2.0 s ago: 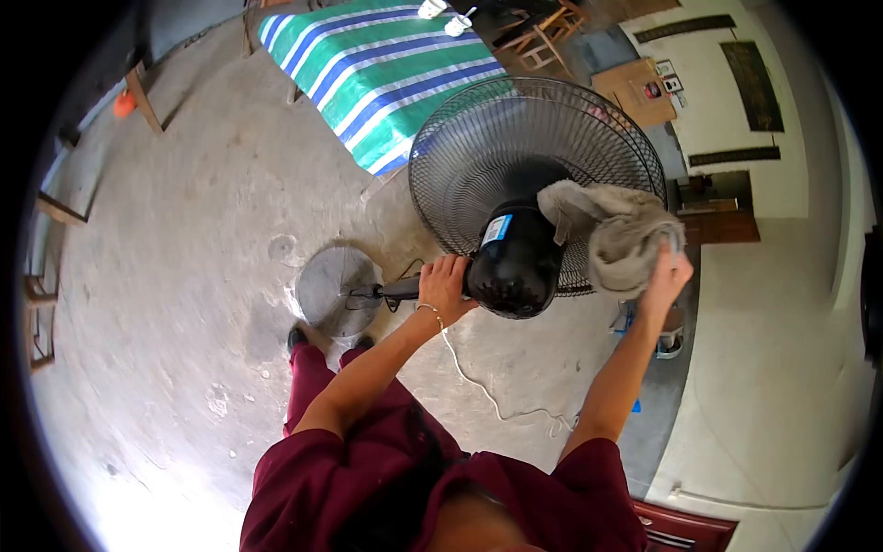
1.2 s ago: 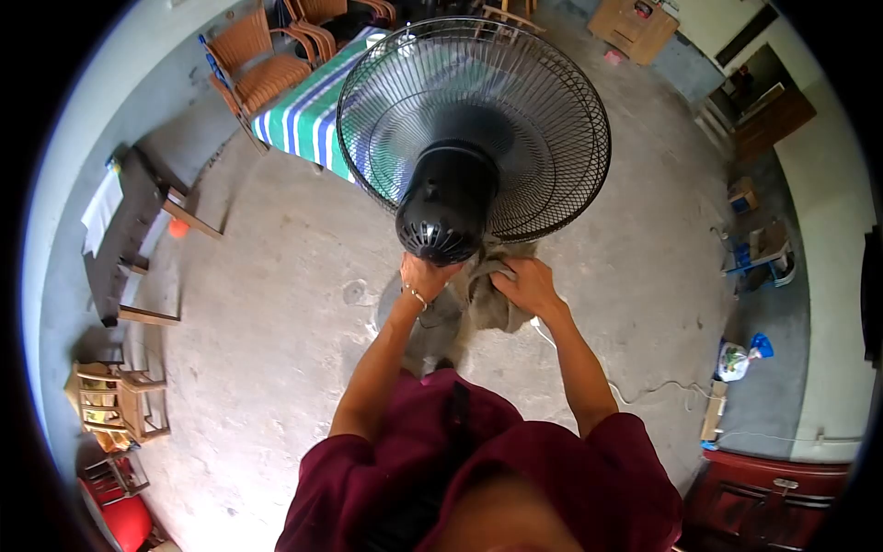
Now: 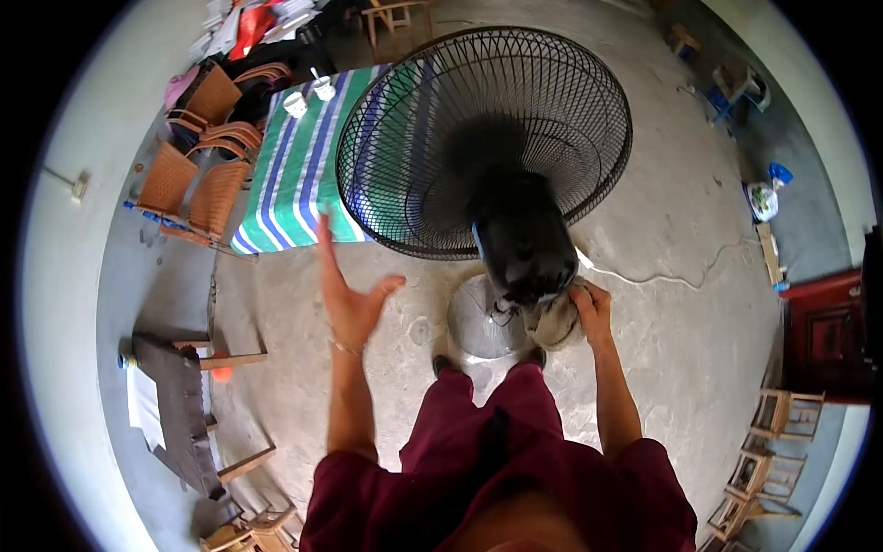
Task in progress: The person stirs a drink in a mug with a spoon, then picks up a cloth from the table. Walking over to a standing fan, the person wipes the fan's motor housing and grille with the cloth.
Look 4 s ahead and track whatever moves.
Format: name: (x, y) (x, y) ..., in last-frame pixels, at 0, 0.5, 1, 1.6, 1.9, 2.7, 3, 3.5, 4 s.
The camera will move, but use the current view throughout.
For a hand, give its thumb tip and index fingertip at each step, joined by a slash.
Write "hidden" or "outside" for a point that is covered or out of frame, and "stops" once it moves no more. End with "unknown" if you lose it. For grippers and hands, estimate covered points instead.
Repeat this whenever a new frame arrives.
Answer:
grey-brown cloth: (555, 319) (546, 343) (485, 366) (412, 282) (399, 246) (379, 273) (396, 270) (437, 326) (430, 270)
left hand: (407, 274)/(329, 218) (444, 147)/(392, 46) (441, 146)/(392, 51) unknown
right hand: (572, 288)/(564, 284) (567, 333)/(559, 326) (510, 356)/(505, 347) (436, 300)/(445, 292) (403, 254)/(413, 253) (389, 282)/(397, 272) (406, 271)/(418, 261) (466, 341)/(461, 318) (451, 272)/(455, 261)

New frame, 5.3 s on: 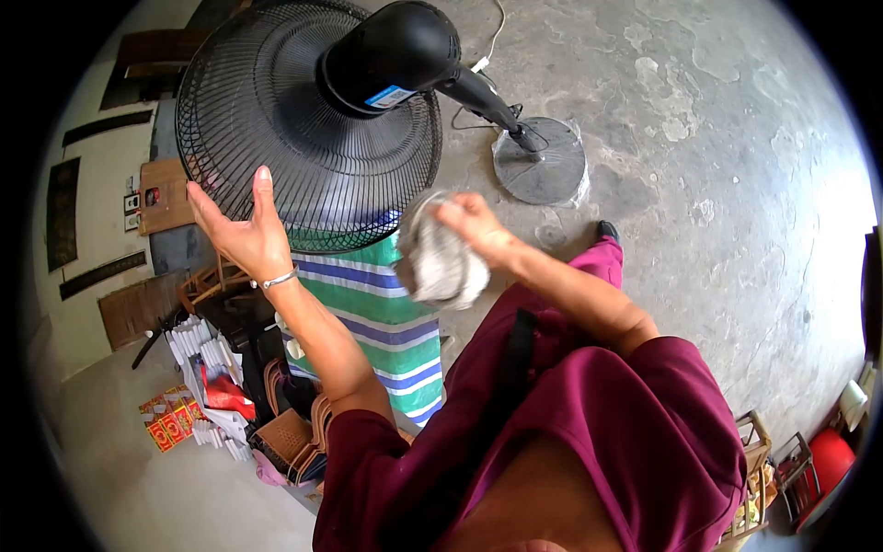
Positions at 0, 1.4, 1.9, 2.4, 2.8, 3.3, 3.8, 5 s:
grey-brown cloth: (439, 255) (464, 177) (455, 148) (461, 155) (463, 162) (465, 180) (463, 168) (464, 199)
right hand: (431, 208)/(426, 211) (455, 172)/(457, 163) (450, 123)/(443, 122) (472, 126)/(466, 126) (471, 131)/(466, 133) (466, 143)/(463, 147) (470, 139)/(456, 141) (477, 169)/(459, 174)

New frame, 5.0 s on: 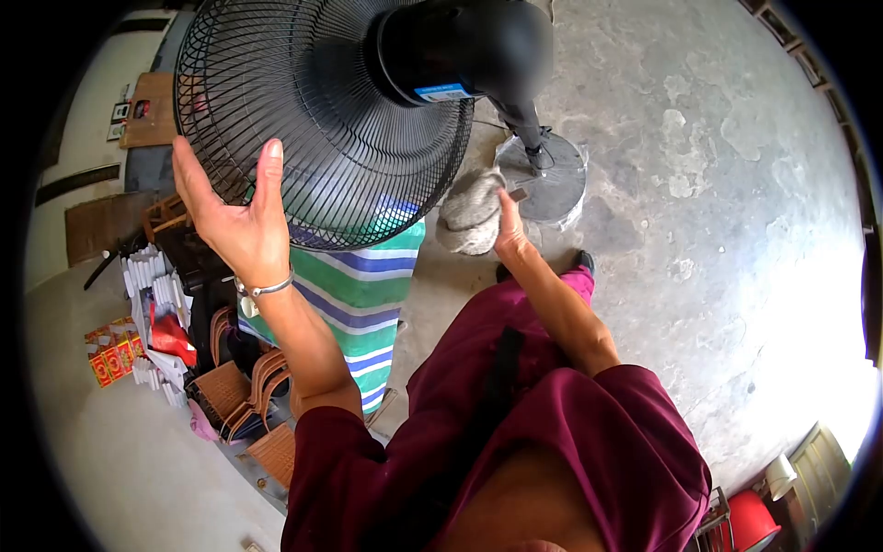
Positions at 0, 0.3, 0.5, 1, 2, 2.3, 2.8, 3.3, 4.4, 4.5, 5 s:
grey-brown cloth: (470, 213) (442, 231) (450, 229) (430, 239) (465, 265) (447, 276) (354, 325) (307, 308) (256, 229) (260, 223) (226, 197)
right hand: (493, 186)/(472, 184) (465, 194)/(437, 196) (475, 193)/(448, 192) (452, 199)/(424, 203) (474, 223)/(452, 223) (452, 240)/(446, 247) (358, 314)/(355, 287) (298, 104)/(303, 48) (171, 180)/(167, 115) (169, 198)/(167, 120) (192, 165)/(166, 131)

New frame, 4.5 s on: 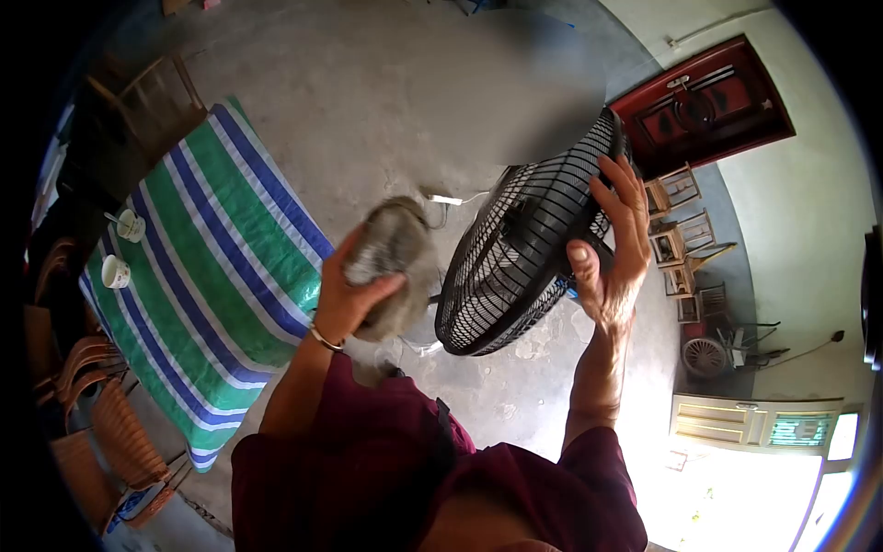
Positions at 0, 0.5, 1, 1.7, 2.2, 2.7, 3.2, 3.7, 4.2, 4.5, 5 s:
grey-brown cloth: (392, 266) (477, 251) (440, 283) (447, 308) (439, 250) (452, 266) (456, 265) (450, 246) (446, 236) (452, 231) (473, 220)
left hand: (400, 275)/(380, 223) (480, 258)/(471, 194) (445, 263)/(446, 234) (449, 294)/(456, 266) (457, 223)/(464, 205) (456, 245)/(466, 212) (469, 241)/(494, 216) (470, 211)/(478, 207) (465, 205)/(480, 198) (475, 193)/(485, 188) (495, 185)/(510, 162)
right hand: (556, 245)/(588, 182) (569, 245)/(587, 192) (571, 255)/(586, 206) (576, 250)/(590, 203) (570, 240)/(587, 203) (562, 242)/(581, 207) (574, 254)/(584, 212) (571, 260)/(579, 219) (570, 255)/(576, 214) (571, 251)/(577, 212) (576, 253)/(584, 214)

